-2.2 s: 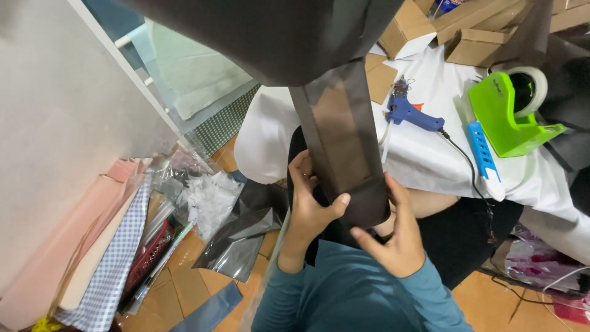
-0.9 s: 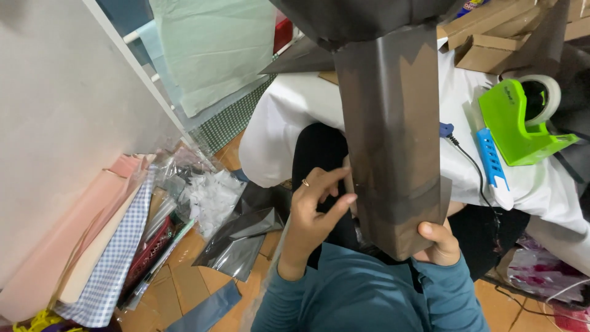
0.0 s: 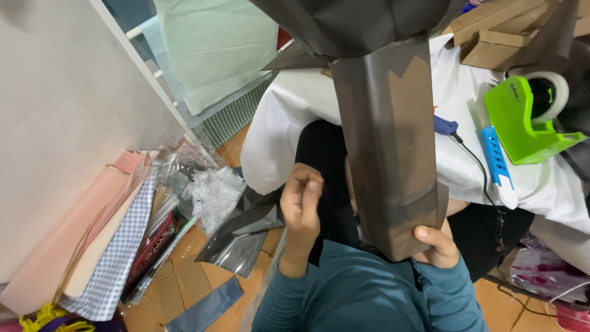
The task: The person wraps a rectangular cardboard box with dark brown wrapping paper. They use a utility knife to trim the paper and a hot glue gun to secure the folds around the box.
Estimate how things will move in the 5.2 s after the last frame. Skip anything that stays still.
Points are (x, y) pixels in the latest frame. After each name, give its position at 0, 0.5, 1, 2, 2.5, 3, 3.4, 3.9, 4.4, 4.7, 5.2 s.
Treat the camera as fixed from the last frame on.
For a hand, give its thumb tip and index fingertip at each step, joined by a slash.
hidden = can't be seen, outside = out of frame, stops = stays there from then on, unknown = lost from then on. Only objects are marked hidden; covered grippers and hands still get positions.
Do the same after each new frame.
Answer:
cardboard box wrapped in flared dark brown paper: (383, 92) (353, 107) (307, 130) (251, 128) (259, 129) (261, 130) (261, 129) (257, 129) stops
blue hot glue gun: (442, 125) (442, 125) (442, 125) (433, 104) (427, 198) (413, 194) (421, 202) (426, 211) (431, 182) (431, 98) (416, 106)
left hand: (313, 178)/(324, 183) (348, 206)/(374, 178) (335, 221)/(343, 188) (307, 202)/(293, 165) (314, 197)/(311, 174) (316, 200)/(314, 194) (315, 199)/(315, 183) (310, 198)/(309, 174) (308, 198)/(311, 179) (308, 199)/(310, 176) (311, 203)/(301, 169)
right hand: (415, 228)/(413, 189) (399, 237)/(390, 202) (384, 246)/(366, 206) (433, 121)/(442, 103) (421, 210)/(417, 203) (415, 209)/(416, 205) (413, 212)/(421, 217) (429, 228)/(434, 228) (435, 197)/(438, 177) (437, 118)/(445, 100) (412, 140)/(405, 128)

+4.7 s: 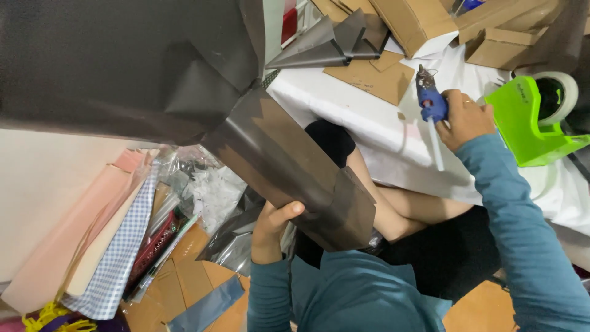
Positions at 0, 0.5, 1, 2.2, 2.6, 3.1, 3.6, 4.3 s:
cardboard box wrapped in flared dark brown paper: (247, 131) (251, 132) (266, 134) (270, 149) (272, 150) (274, 150) (271, 152) (275, 154)
blue hot glue gun: (431, 100) (416, 110) stops
left hand: (304, 203)/(306, 179) (308, 206)/(298, 171) (317, 215)/(314, 176) (326, 222)/(327, 190) (327, 225)/(328, 194) (330, 223)/(332, 191) (330, 222)/(328, 187) (336, 218)/(335, 196)
right hand: (438, 119)/(445, 100) (411, 142)/(405, 130) (373, 187)/(371, 187) (391, 188)/(388, 190) (391, 191)/(390, 192) (388, 193)/(386, 194) (394, 201)/(381, 185) (382, 212)/(376, 177)

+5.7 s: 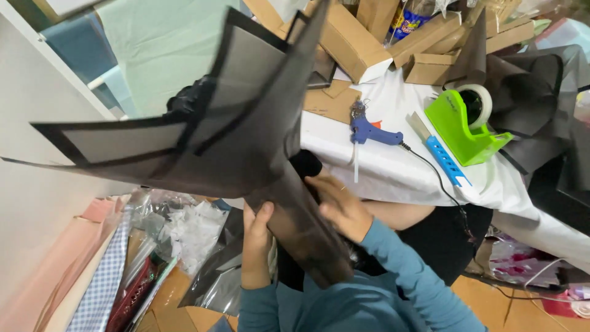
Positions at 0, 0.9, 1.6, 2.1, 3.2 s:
cardboard box wrapped in flared dark brown paper: (263, 175) (182, 178) (242, 165) (267, 167) (273, 172)
blue hot glue gun: (369, 130) (382, 97) (367, 113) stops
folded dark brown wrapping paper sheet: (535, 101) (535, 101) (535, 101) (541, 92) (507, 196)
left hand: (271, 203)/(256, 176) (219, 185)/(186, 185) (265, 192)/(248, 172) (285, 196)/(283, 177) (300, 194)/(276, 174)
right hand: (318, 206)/(308, 179) (381, 119)/(385, 105) (455, 117)/(451, 103) (557, 105)/(573, 105) (529, 209)/(539, 180)

